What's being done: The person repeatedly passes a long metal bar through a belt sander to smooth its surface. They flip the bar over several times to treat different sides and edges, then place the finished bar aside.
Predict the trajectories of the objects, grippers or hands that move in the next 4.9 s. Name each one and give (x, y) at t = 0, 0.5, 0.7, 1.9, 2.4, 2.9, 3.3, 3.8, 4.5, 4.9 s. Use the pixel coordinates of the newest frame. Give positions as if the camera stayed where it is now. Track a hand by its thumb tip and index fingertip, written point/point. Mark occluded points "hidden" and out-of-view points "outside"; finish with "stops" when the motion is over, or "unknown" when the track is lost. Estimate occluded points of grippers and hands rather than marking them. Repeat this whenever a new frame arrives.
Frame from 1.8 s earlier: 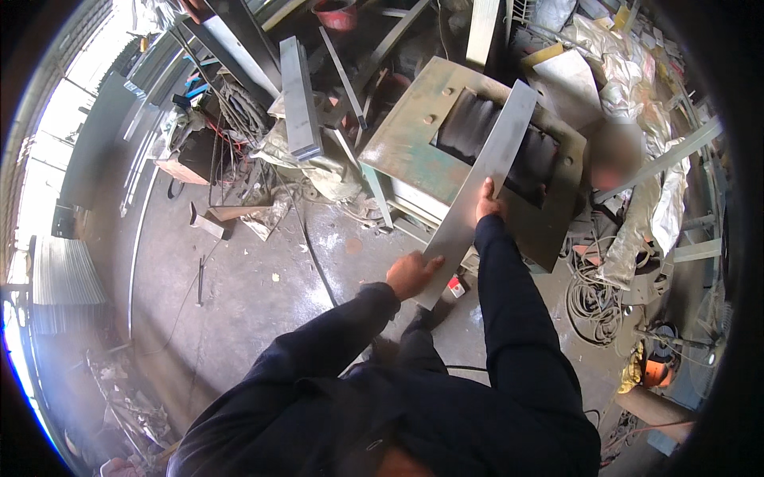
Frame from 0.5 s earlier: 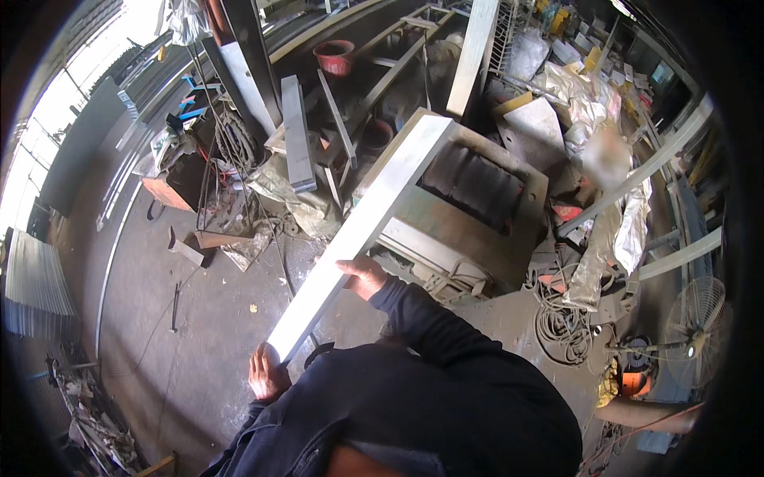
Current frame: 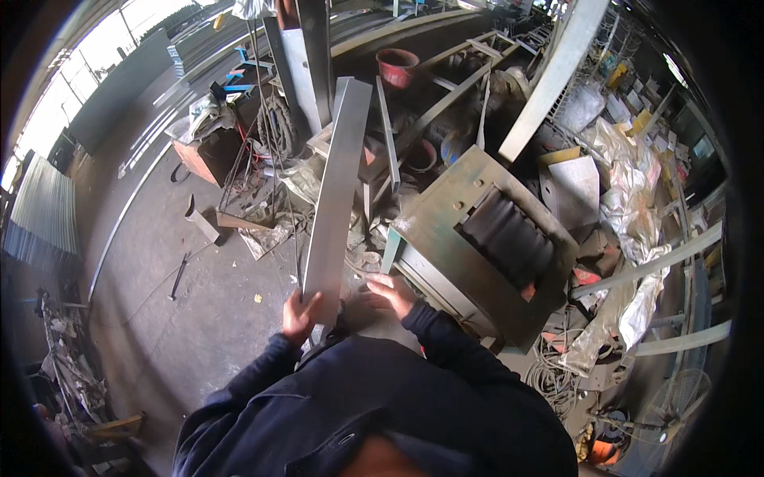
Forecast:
smooth silver rectangular metal bar: (335, 199) (345, 142) (348, 142) (342, 133) stops
dull gray rectangular metal bar: (388, 131) (388, 131) (388, 131) (386, 133) (388, 136) (403, 142) (478, 204) (434, 256) (435, 280) (450, 284)
left hand: (319, 294)/(315, 295) (338, 188)/(337, 199) (344, 187)/(337, 197) (402, 191)/(383, 195) (400, 181)/(396, 186) (377, 234)/(376, 230) (388, 307)/(385, 290) (340, 351)/(330, 305) (334, 370)/(327, 325) (370, 382)/(355, 345)
right hand: (370, 282)/(364, 277) (399, 265)/(397, 263) (396, 275)/(395, 272) (412, 290)/(414, 286) (390, 283)/(397, 276) (401, 265)/(406, 257) (428, 236)/(449, 236) (392, 272)/(406, 283) (406, 292)/(409, 303) (428, 306)/(422, 310)

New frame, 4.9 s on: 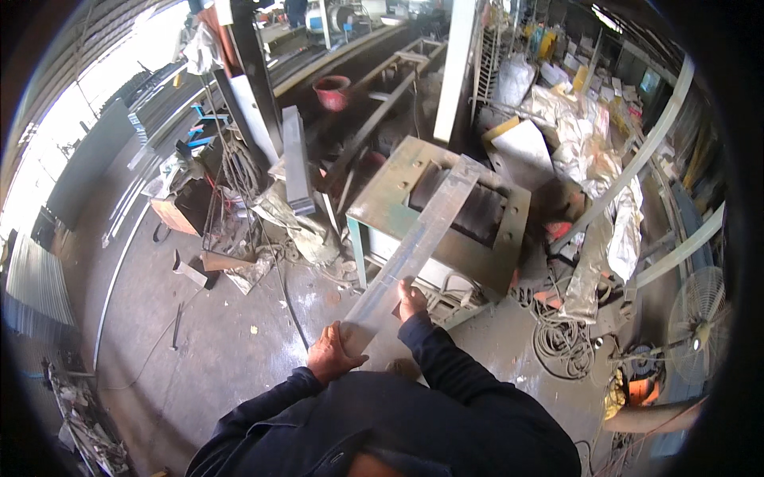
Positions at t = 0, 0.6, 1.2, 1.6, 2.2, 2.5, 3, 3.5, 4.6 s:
dull gray rectangular metal bar: (413, 253) (410, 277) (417, 290) (423, 291) (449, 235) (459, 219) (429, 267) (409, 307) (465, 228)
left hand: (362, 358)/(339, 325) (364, 376)/(340, 353) (386, 377)/(359, 353) (383, 353)/(370, 360) (415, 289)/(403, 307) (427, 269)/(416, 288) (381, 339)/(372, 351) (357, 372)/(351, 382) (431, 284)/(423, 300)
right hand: (399, 278)/(398, 288) (396, 305)/(400, 312) (385, 305)/(394, 287) (395, 301)/(404, 286) (434, 236)/(445, 222) (443, 217)/(454, 203) (418, 258)/(435, 240) (398, 295)/(418, 274) (462, 209)/(470, 197)

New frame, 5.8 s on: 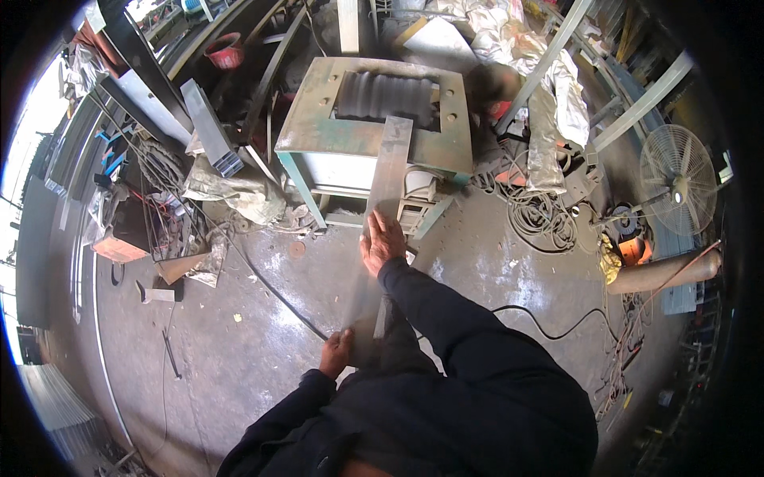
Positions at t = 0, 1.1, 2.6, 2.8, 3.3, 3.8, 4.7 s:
dull gray rectangular metal bar: (378, 236) (384, 216) (413, 135) (426, 127) (425, 170) (407, 215) (422, 121)
left hand: (346, 330)/(347, 341) (354, 349)/(325, 322) (407, 198)/(405, 197) (416, 194)/(417, 201) (402, 238)/(414, 253) (383, 282)/(398, 299) (402, 176)/(412, 193)
right hand: (363, 236)/(373, 215) (378, 232)/(378, 230) (409, 106)/(417, 109) (418, 109)/(430, 111) (422, 148)/(436, 148) (407, 190)/(422, 189) (414, 95)/(426, 98)

